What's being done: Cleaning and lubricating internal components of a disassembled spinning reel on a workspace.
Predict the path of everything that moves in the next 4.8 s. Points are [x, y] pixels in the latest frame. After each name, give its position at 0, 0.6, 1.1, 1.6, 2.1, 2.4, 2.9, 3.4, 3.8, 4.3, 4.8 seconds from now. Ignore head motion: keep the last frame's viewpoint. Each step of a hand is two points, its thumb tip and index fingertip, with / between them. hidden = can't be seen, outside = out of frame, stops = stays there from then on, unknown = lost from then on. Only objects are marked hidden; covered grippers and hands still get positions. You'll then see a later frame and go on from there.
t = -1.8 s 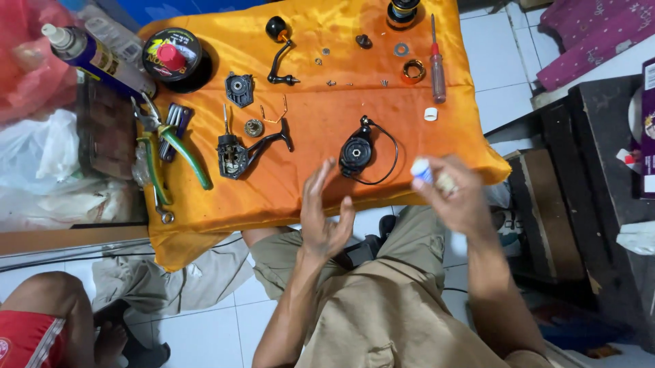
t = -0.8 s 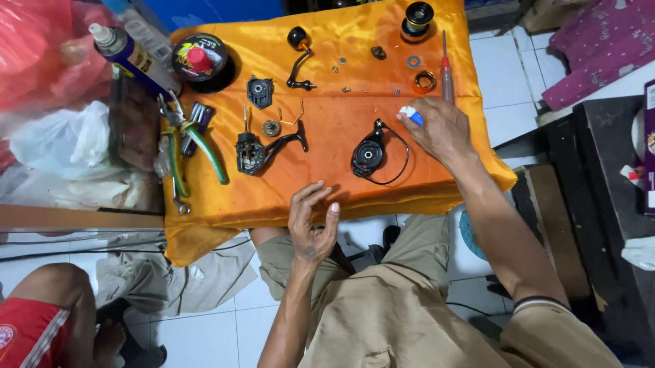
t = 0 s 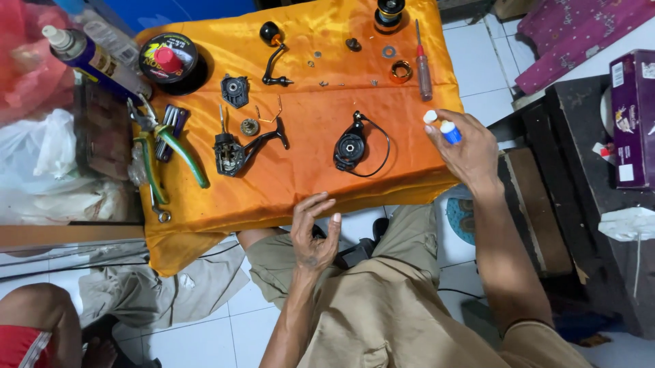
blue and white grease tube: [451, 133] [368, 221] [340, 210] [340, 207] [339, 208] [338, 207] [322, 188] [323, 165] [329, 173] [342, 190] [342, 188]
crumpled tissue wad: hidden hidden [385, 220] [385, 218] [382, 218] [382, 218] [401, 183] hidden hidden hidden hidden
left hand: [335, 213]/[333, 200] [368, 246]/[370, 214] [345, 227]/[339, 214] [340, 214]/[332, 222] [340, 213]/[330, 225] [340, 212]/[329, 223] [321, 191]/[313, 203] [316, 158]/[312, 180] [324, 166]/[317, 184] [349, 193]/[331, 189] [349, 194]/[330, 192]
right hand: [427, 129]/[434, 113] [359, 226]/[355, 189] [354, 222]/[349, 197] [353, 218]/[347, 197] [353, 218]/[346, 197] [354, 220]/[347, 197] [377, 190]/[368, 164] [352, 189]/[351, 144] [351, 194]/[346, 149] [357, 175]/[356, 154] [357, 178]/[348, 148]

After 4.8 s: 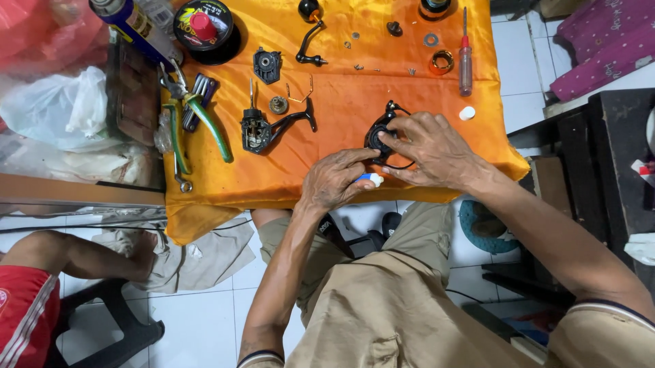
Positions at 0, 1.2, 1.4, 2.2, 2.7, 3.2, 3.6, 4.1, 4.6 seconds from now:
left hand: [376, 185]/[355, 182] [377, 183]/[355, 181] [377, 183]/[355, 181] [379, 176]/[358, 178] stops
right hand: [384, 170]/[379, 138] [392, 161]/[381, 141] [394, 164]/[386, 143] [395, 156]/[388, 142] [395, 166]/[379, 145] [393, 152]/[381, 132] [399, 157]/[395, 146] [398, 155]/[393, 144] [393, 148]/[386, 139]

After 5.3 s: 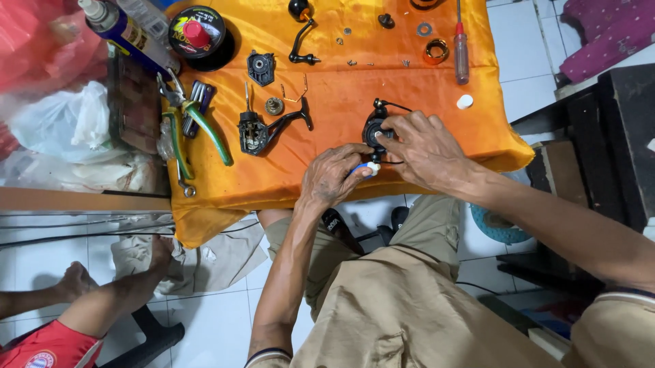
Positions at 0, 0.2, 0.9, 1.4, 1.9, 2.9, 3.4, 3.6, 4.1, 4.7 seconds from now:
left hand: [373, 168]/[352, 174] [373, 170]/[352, 174] [373, 166]/[352, 173] [371, 167]/[354, 174] [371, 163]/[352, 174] [369, 157]/[354, 172] stops
right hand: [392, 154]/[381, 140] [391, 150]/[386, 144] [389, 152]/[384, 138] [391, 151]/[384, 145] [392, 150]/[386, 146] [389, 143]/[371, 128] [388, 150]/[387, 141] [388, 146]/[381, 134] [387, 148]/[382, 136] [390, 151]/[386, 139]

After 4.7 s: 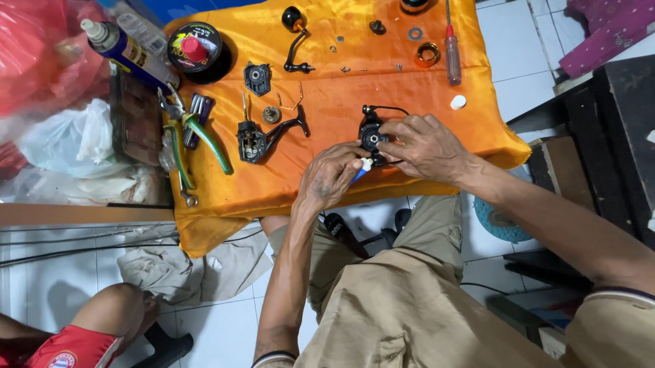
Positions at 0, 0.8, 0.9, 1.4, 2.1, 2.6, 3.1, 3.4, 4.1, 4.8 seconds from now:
blue and white grease tube: [361, 170] [361, 170] [358, 167] [344, 173] [362, 164] [353, 153] [341, 174] [345, 177] [350, 175] [349, 172]
crumpled tissue wad: hidden hidden hidden [433, 174] [434, 180] [405, 175] [395, 196] [390, 201] stops
left hand: [362, 159]/[350, 177] [360, 159]/[350, 178] [355, 158]/[347, 177] [382, 190]/[348, 173] [380, 164]/[361, 160] [364, 149]/[352, 150] [338, 213]/[339, 171] [337, 198]/[343, 174] [334, 167]/[343, 176] [332, 166]/[340, 175]
right hand: [385, 154]/[380, 142] [388, 149]/[381, 131] [401, 148]/[386, 128] [403, 179]/[422, 145] [409, 181]/[421, 151] [375, 181]/[389, 145] [366, 201]/[369, 169] [360, 207]/[360, 172] stops

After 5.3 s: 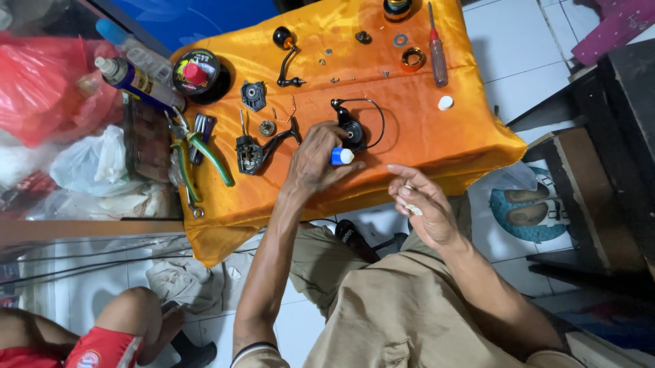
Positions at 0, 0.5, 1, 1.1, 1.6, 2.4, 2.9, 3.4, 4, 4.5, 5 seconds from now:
blue and white grease tube: [341, 156] [326, 142] [309, 151] [309, 151] [312, 151] [311, 152] [315, 152] [317, 153] [299, 151] [331, 145] [346, 152]
black reel rotor with bail wire: [350, 133] [351, 127] [320, 118] [320, 118] [325, 118] [329, 121] [331, 121] [325, 118] [336, 114] [336, 117] [343, 127]
crumpled tissue wad: [411, 206] [417, 203] [390, 176] [385, 175] [366, 167] [363, 165] hidden hidden hidden [398, 154] [398, 174]
left hand: [360, 162]/[338, 151] [357, 145]/[332, 142] [291, 116]/[309, 111] [289, 119]/[307, 108] [289, 119]/[325, 112] [300, 129]/[334, 126] [303, 126]/[322, 116] [290, 122]/[318, 108] [309, 127]/[319, 128] [357, 133]/[332, 141] [356, 153]/[339, 147]
right hand: [402, 192]/[391, 168] [408, 188]/[400, 164] [366, 184]/[361, 139] [358, 181]/[353, 134] [338, 178]/[326, 119] [336, 177]/[328, 113] [346, 157]/[334, 120] [355, 155]/[345, 118] [346, 158]/[335, 137] [374, 158]/[369, 119] [377, 174]/[372, 139]

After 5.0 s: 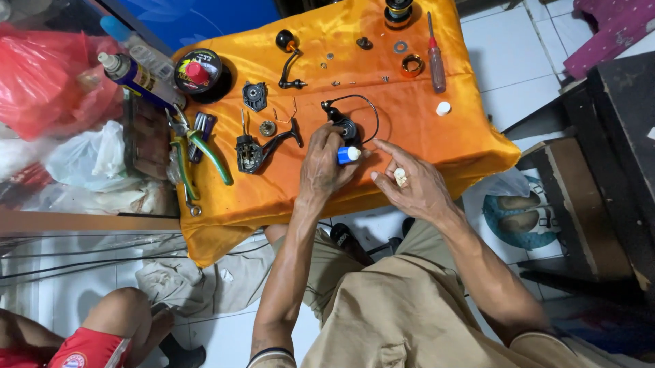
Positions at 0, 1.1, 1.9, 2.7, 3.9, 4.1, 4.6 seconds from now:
blue and white grease tube: [348, 154] [345, 169] [341, 165] [346, 157] [317, 159] stops
crumpled tissue wad: [400, 177] [384, 202] [388, 205] [422, 202] [381, 179] hidden hidden
left hand: [358, 156]/[342, 149] [349, 161]/[341, 174] [342, 156]/[337, 168] [338, 158]/[348, 133] [340, 145]/[337, 152] [344, 143]/[339, 149] [330, 140]/[344, 153]
right hand: [379, 177]/[375, 142] [357, 202]/[352, 158] [362, 202]/[353, 170] [395, 199]/[394, 164] [357, 188]/[353, 127] [356, 179]/[352, 126] [365, 170]/[353, 129]

